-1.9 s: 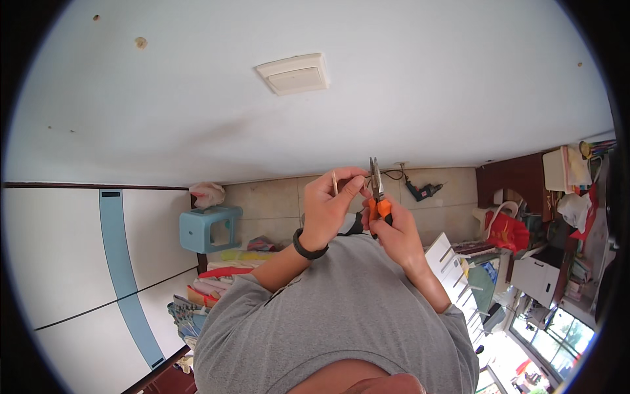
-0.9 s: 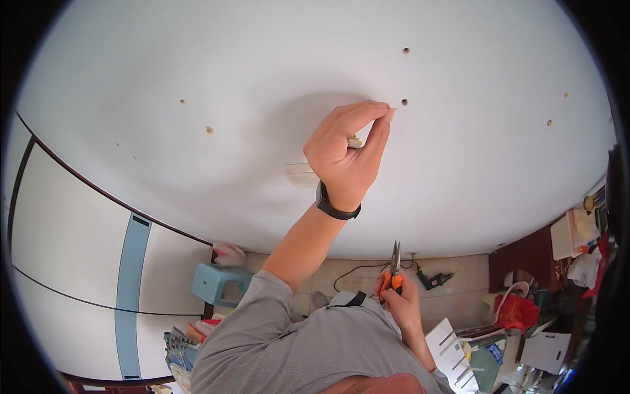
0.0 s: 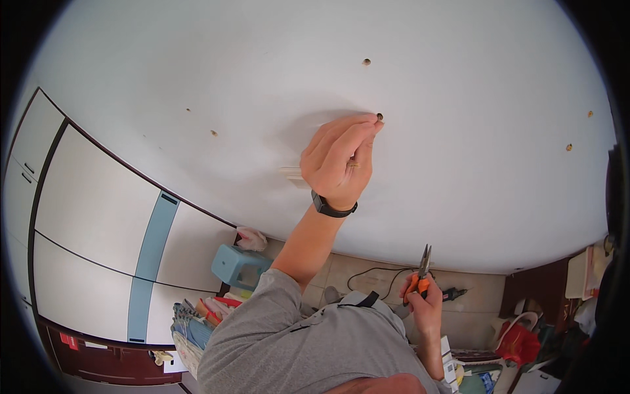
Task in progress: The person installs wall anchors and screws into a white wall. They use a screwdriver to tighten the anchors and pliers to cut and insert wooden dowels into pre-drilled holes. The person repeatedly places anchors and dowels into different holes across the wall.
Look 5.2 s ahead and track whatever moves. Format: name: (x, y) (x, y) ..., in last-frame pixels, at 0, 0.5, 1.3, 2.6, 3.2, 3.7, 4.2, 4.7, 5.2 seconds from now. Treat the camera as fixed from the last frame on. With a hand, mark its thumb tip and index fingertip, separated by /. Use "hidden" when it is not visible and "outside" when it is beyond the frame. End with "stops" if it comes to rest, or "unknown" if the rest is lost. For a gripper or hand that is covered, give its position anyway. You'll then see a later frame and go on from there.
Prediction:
orange-handled needle-nose pliers: (421, 276) (421, 279) (419, 285) (374, 293) (374, 294) (377, 292) (378, 287) stops
flat wooden strip: (351, 164) (357, 162) (339, 194) (353, 266) (348, 268) (338, 275) (340, 274) (346, 271) (350, 271)
small wooden sliver: (380, 120) (384, 120) (383, 177) hidden hidden hidden hidden hidden hidden
left hand: (373, 120)/(369, 122) (375, 119)/(374, 125) (377, 182)/(370, 179) (368, 286)/(379, 282) (366, 289)/(377, 279) (362, 281)/(365, 276) (364, 278)/(366, 273) stops
right hand: (411, 293)/(409, 279) (409, 296)/(407, 281) (405, 302)/(403, 290) (362, 312)/(359, 299) (363, 311)/(361, 297) (364, 306)/(364, 296) (366, 294)/(373, 293) (370, 287)/(377, 284) (368, 290)/(378, 285)

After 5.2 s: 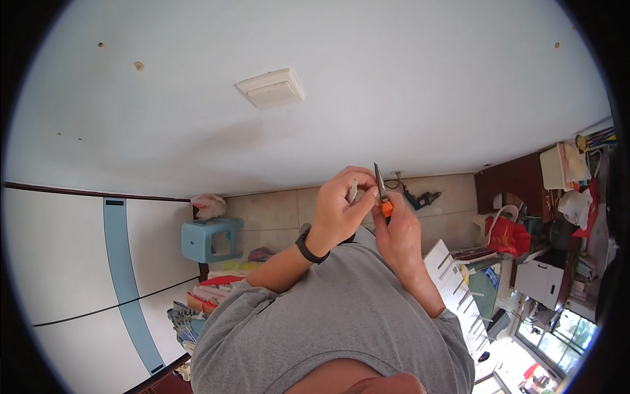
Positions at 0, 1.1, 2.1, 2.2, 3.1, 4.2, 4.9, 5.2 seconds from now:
orange-handled needle-nose pliers: (384, 197) (383, 196) (378, 194) (378, 194) (397, 191) (428, 178) (434, 178) (434, 178)
flat wooden strip: (352, 192) (345, 188) (339, 190) (340, 191) (307, 136) outside outside outside
left hand: (373, 190)/(373, 188) (370, 187)/(373, 183) (365, 176)/(365, 173) (366, 176)/(364, 174) (348, 125)/(351, 124) outside outside outside
right hand: (376, 208)/(384, 200) (374, 206)/(380, 200) (367, 206)/(370, 207) (367, 206)/(370, 206) (384, 201)/(386, 207) (417, 185)/(416, 190) (424, 185)/(422, 188) (423, 185)/(422, 188)

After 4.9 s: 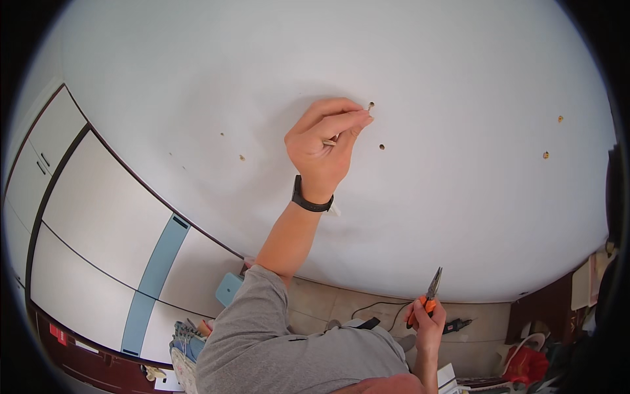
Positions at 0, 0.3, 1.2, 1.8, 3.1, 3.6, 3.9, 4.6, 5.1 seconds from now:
orange-handled needle-nose pliers: (430, 296) (430, 296) (431, 298) (429, 300) (414, 317) (411, 307) (409, 300) (394, 298) (399, 300)
flat wooden strip: (329, 143) (337, 136) (334, 120) (338, 118) (348, 162) (359, 161) (356, 159) (368, 269) (361, 287)
small wooden sliver: (370, 107) (372, 107) (370, 107) (371, 105) (376, 145) (387, 145) (386, 146) hidden hidden
left hand: (365, 117)/(364, 114) (369, 112)/(369, 111) (369, 110)/(362, 106) (366, 107)/(361, 103) (372, 147)/(367, 146) (383, 145)/(374, 149) (382, 148)/(371, 149) (388, 280)/(399, 271) (390, 286)/(391, 280)
right hand: (419, 301)/(417, 303) (418, 300)/(417, 303) (421, 302)/(418, 305) (417, 305)/(417, 308) (400, 322)/(399, 324) (398, 311)/(397, 313) (396, 305)/(394, 308) (380, 306)/(379, 308) (385, 304)/(392, 303)

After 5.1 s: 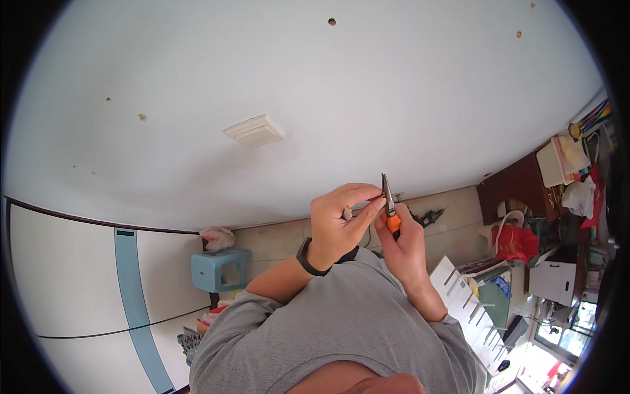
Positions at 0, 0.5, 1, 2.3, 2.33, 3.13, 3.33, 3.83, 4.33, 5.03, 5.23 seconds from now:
orange-handled needle-nose pliers: (391, 211) (389, 209) (406, 199) (366, 207) (364, 205) (332, 193) (334, 200) (273, 214) (246, 225) (249, 222) (251, 222)
flat wooden strip: (348, 213) (350, 202) (341, 197) (325, 215) (323, 214) (163, 189) (139, 179) (111, 194) (115, 178) (106, 174) (103, 178)
small wooden sliver: hidden hidden (376, 198) hidden hidden hidden (131, 144) (100, 172) (105, 160) stops
left hand: (381, 199)/(379, 191) (373, 196)/(374, 189) (367, 195)/(373, 196) (345, 213)/(347, 211) (342, 215)/(344, 212) (170, 159)/(158, 158) (137, 152)/(126, 154) (104, 177)/(100, 178) (111, 166)/(103, 167) stops
right hand: (378, 221)/(384, 217) (382, 218)/(391, 210) (386, 211)/(385, 207) (358, 215)/(363, 213) (356, 215)/(361, 213) (318, 206)/(320, 204) (319, 211)/(321, 211) (268, 227)/(270, 225) (242, 235)/(243, 233) stops

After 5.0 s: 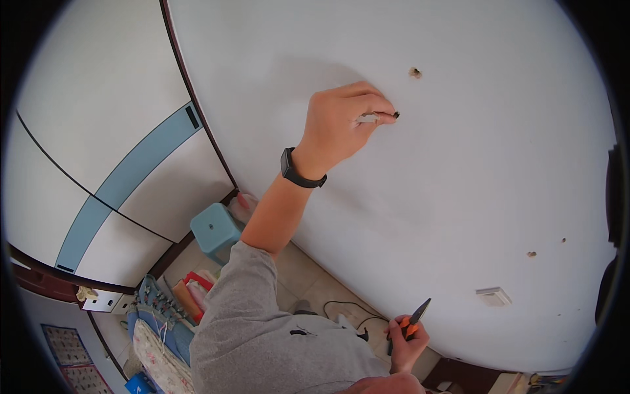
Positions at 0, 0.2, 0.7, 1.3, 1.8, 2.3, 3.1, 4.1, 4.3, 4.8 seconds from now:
orange-handled needle-nose pliers: (411, 322) (413, 322) (425, 332) (452, 361) (462, 376) (474, 376) stops
flat wooden strip: (367, 118) (361, 116) (362, 224) (436, 349) (457, 363) (453, 375) (452, 377) (457, 374) (456, 374) (457, 362)
left hand: (387, 116)/(387, 111) (388, 117)/(387, 111) (387, 233)/(392, 224) (448, 338)/(455, 335) (460, 358)/(458, 363) (455, 372)/(451, 379) (454, 375)/(452, 376) (456, 377)/(461, 373) (456, 377)/(461, 373) (456, 365)/(460, 360)
right hand: (394, 323)/(396, 322) (395, 324)/(398, 323) (407, 333)/(408, 332) (434, 363)/(438, 361) (452, 376)/(454, 375) (462, 376)/(466, 375) stops

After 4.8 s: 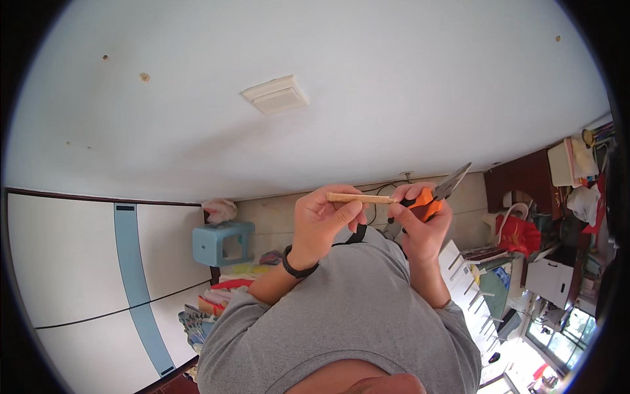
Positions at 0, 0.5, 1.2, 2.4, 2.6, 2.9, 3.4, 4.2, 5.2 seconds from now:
orange-handled needle-nose pliers: (437, 195) (435, 194) (386, 215) (388, 216) (387, 216) (388, 217) (388, 227) (382, 233) (380, 232)
flat wooden strip: (360, 198) (363, 214) (355, 185) (360, 213) (361, 212) (345, 202) (356, 198) (352, 201) (357, 200)
left hand: (356, 204)/(360, 192) (356, 223)/(366, 207) (353, 202)/(347, 165) (346, 211)/(362, 216) (348, 217)/(360, 207) (332, 202)/(351, 186) (342, 203)/(353, 195) (352, 202)/(363, 192) (358, 206)/(365, 171)
right hand: (392, 208)/(409, 196) (393, 206)/(404, 193) (381, 240)/(372, 215) (385, 241)/(372, 217) (384, 241)/(372, 218) (383, 243)/(372, 220) (391, 249)/(381, 233) (388, 250)/(382, 234) (381, 251)/(381, 233)

